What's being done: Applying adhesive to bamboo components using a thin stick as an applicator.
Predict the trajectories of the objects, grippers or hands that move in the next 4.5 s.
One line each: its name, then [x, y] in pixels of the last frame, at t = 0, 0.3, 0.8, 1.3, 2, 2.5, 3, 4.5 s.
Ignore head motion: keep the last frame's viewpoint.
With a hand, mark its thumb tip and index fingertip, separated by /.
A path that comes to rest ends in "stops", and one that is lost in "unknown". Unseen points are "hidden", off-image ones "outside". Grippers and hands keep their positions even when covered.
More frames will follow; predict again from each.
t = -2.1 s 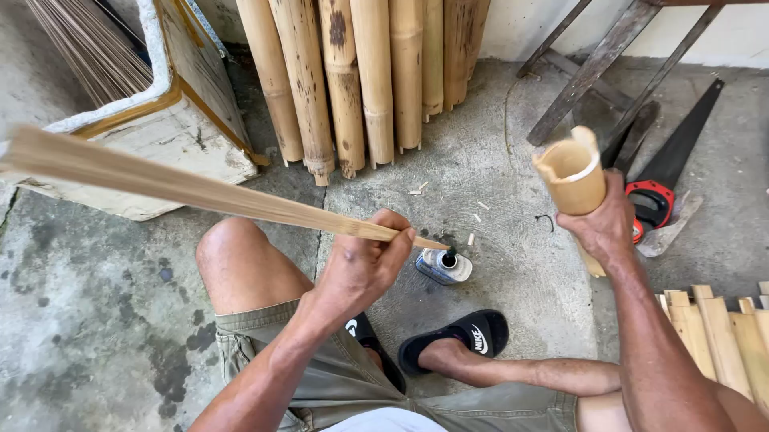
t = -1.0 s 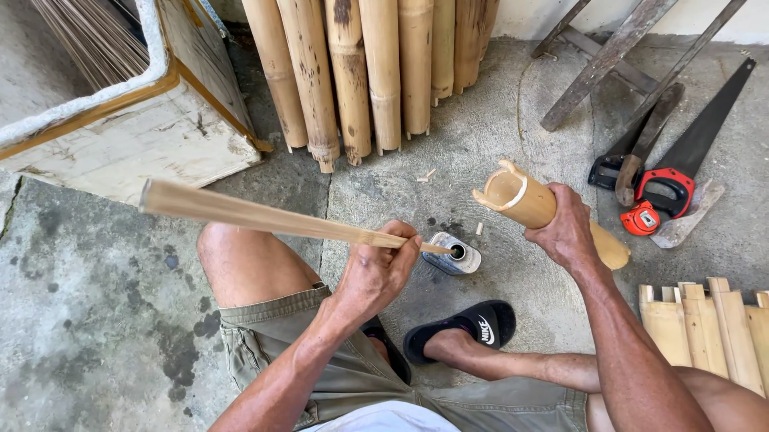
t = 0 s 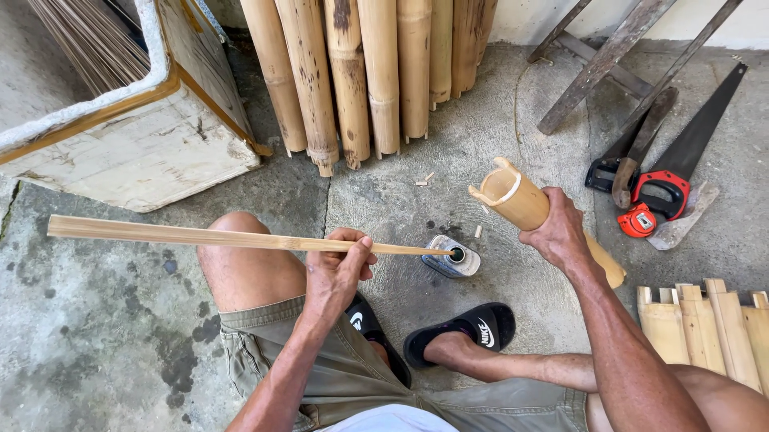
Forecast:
long thin bamboo stick with a dark green swab tip: [279, 242] [266, 244] [259, 232] [257, 245] [258, 278] [268, 282] [214, 257] [227, 188]
notched bamboo tube: [543, 218] [545, 219] [547, 222] [546, 221] [547, 218] [547, 221] [531, 219] [644, 262]
left hand: [366, 238]/[371, 242] [335, 237]/[340, 239] [365, 199]/[371, 200] [382, 206]/[387, 205] [366, 237]/[373, 235] [373, 241]/[377, 238] [338, 230]/[345, 232] [252, 175]/[258, 175]
right hand: [520, 238]/[541, 194] [520, 238]/[543, 195] [520, 238]/[542, 196] [519, 238]/[542, 195] [521, 236]/[547, 194] [523, 236]/[549, 194] [517, 246]/[536, 201] [618, 289]/[649, 237]

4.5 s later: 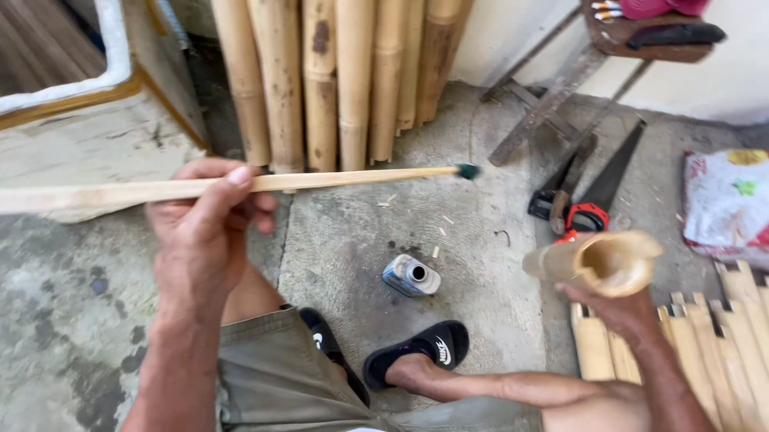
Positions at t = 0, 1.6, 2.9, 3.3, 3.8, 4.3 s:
long thin bamboo stick with a dark green swab tip: [216, 186] [289, 187] [140, 151] [151, 149] [174, 167] [324, 185]
notched bamboo tube: [583, 264] [700, 395] hidden hidden hidden hidden
notched bamboo tube: [354, 70] [354, 70] [302, 32] [329, 49] [489, 98] [491, 210]
left hand: [244, 175]/[249, 175] [263, 174]/[260, 170] [218, 145]/[224, 155] [226, 147]/[231, 157] [270, 162]/[276, 164] [379, 218]/[383, 220]
right hand: [563, 288]/[585, 243] [655, 396]/[658, 367] [320, 11]/outside [338, 50]/[368, 17] [498, 92]/[540, 59] [482, 243]/[492, 194]

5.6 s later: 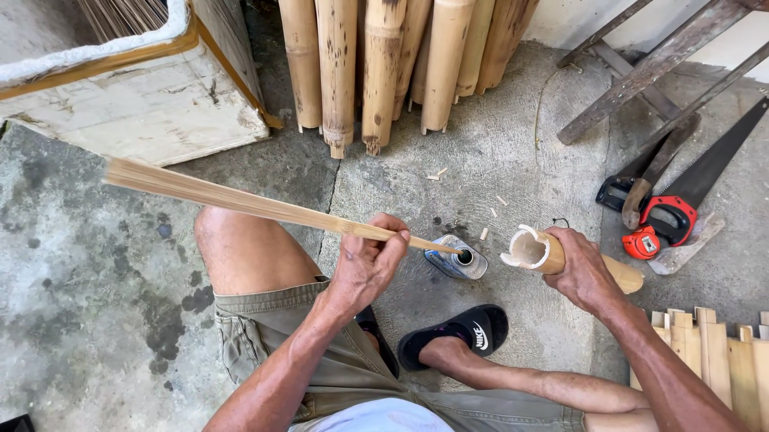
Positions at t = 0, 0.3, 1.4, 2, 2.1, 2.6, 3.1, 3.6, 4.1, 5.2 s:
long thin bamboo stick with a dark green swab tip: [330, 223] [305, 221] [541, 328] [546, 326] [554, 326] [527, 281] [553, 364] [524, 315] [512, 274] [468, 285]
notched bamboo tube: [565, 260] [565, 261] [588, 283] [590, 283] [587, 284] [596, 288] [587, 280] [584, 276] [583, 280] [583, 274]
left hand: [404, 235]/[406, 237] [379, 233]/[385, 236] [539, 345]/[546, 325] [542, 341]/[552, 328] [539, 330]/[559, 319] [567, 293]/[560, 292] [552, 357]/[558, 305] [531, 320]/[540, 303] [540, 275]/[534, 286] [521, 280]/[511, 277]
right hand: [544, 280]/[546, 235] [541, 280]/[543, 235] [564, 304]/[589, 251] [562, 303]/[590, 251] [561, 303]/[587, 252] [562, 298]/[589, 252] [558, 293]/[577, 251] [553, 293]/[583, 245] [549, 293]/[579, 247] [547, 286]/[582, 245]

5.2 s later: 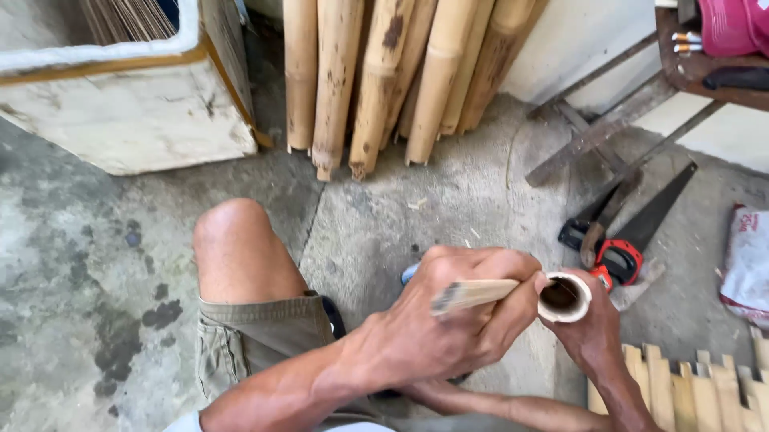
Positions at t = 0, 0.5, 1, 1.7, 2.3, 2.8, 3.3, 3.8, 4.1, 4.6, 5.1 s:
long thin bamboo stick with a dark green swab tip: [490, 290] [463, 206] [373, 223] [503, 237] [518, 150] [551, 218] [348, 181] [295, 264] [330, 278] [379, 281] [328, 262]
notched bamboo tube: [565, 296] [569, 289] [578, 271] [548, 272] [567, 267] [553, 260] [577, 254] [565, 260] [571, 273] [559, 273] [558, 275]
left hand: [539, 286]/[528, 284] [523, 233]/[518, 256] [465, 238]/[476, 233] [542, 254]/[532, 270] [580, 181]/[560, 210] [592, 239]/[580, 243] [389, 163]/[392, 172] [364, 257]/[371, 258] [397, 273]/[403, 276] [444, 279]/[445, 278] [387, 265]/[393, 266]
right hand: [534, 306]/[566, 269] [538, 305]/[574, 270] [548, 289]/[582, 248] [531, 294]/[551, 252] [544, 288]/[573, 247] [532, 276]/[563, 238] [551, 271]/[580, 238] [546, 279]/[567, 241] [545, 288]/[555, 247] [537, 288]/[546, 251] [534, 291]/[542, 253]

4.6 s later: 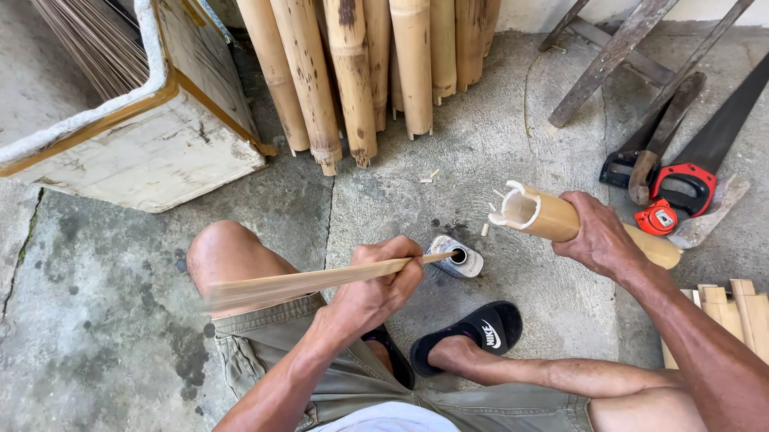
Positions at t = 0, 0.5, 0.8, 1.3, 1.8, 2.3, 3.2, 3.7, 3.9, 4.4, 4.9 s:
long thin bamboo stick with a dark green swab tip: [348, 275] [299, 264] [275, 266] [243, 272] [261, 266] [276, 286] [308, 317] [249, 307] [274, 303] [267, 277] [271, 259]
notched bamboo tube: [579, 226] [579, 227] [567, 226] [563, 219] [563, 222] [565, 220] [568, 203] [580, 208] [579, 207] [581, 210] [592, 213]
left hand: [416, 261]/[419, 260] [359, 257]/[368, 256] [341, 255]/[349, 255] [302, 257]/[308, 257] [329, 236]/[336, 232] [358, 245]/[365, 241] [372, 277]/[377, 272] [314, 264]/[322, 252] [351, 254]/[360, 245] [349, 239]/[359, 230] [345, 225]/[356, 219]
right hand: [556, 246]/[561, 203] [554, 249]/[558, 206] [546, 246]/[559, 201] [538, 241]/[550, 198] [536, 243]/[547, 201] [539, 242]/[549, 200] [553, 231]/[572, 186] [555, 229]/[581, 184] [554, 231]/[579, 183] [555, 231]/[585, 180] [564, 234]/[595, 176]

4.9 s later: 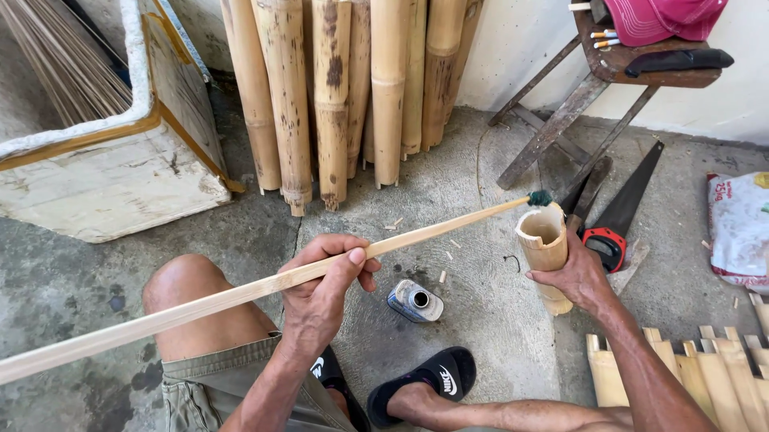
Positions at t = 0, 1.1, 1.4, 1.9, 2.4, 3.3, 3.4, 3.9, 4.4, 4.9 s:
long thin bamboo stick with a dark green swab tip: [282, 281] [263, 279] [303, 272] [304, 274] [318, 288] [337, 276] [360, 274] [364, 282] [375, 280] [374, 272]
notched bamboo tube: [548, 259] [559, 258] [563, 259] [568, 258] [583, 258] [592, 257] [591, 257] [590, 257] [595, 257] [605, 255]
left hand: [356, 253]/[364, 248] [332, 261]/[341, 256] [376, 248]/[386, 246] [378, 251]/[387, 248] [388, 264]/[397, 261] [407, 250]/[416, 249] [424, 250]/[433, 248] [427, 255]/[438, 253] [442, 255]/[453, 254] [446, 246]/[457, 245]
right hand: [526, 276]/[548, 228] [538, 278]/[558, 231] [543, 281]/[562, 236] [552, 283]/[566, 247] [566, 280]/[578, 246] [579, 283]/[586, 238] [577, 285]/[586, 239] [576, 284]/[583, 240] [583, 285]/[592, 237] [600, 286]/[604, 236]

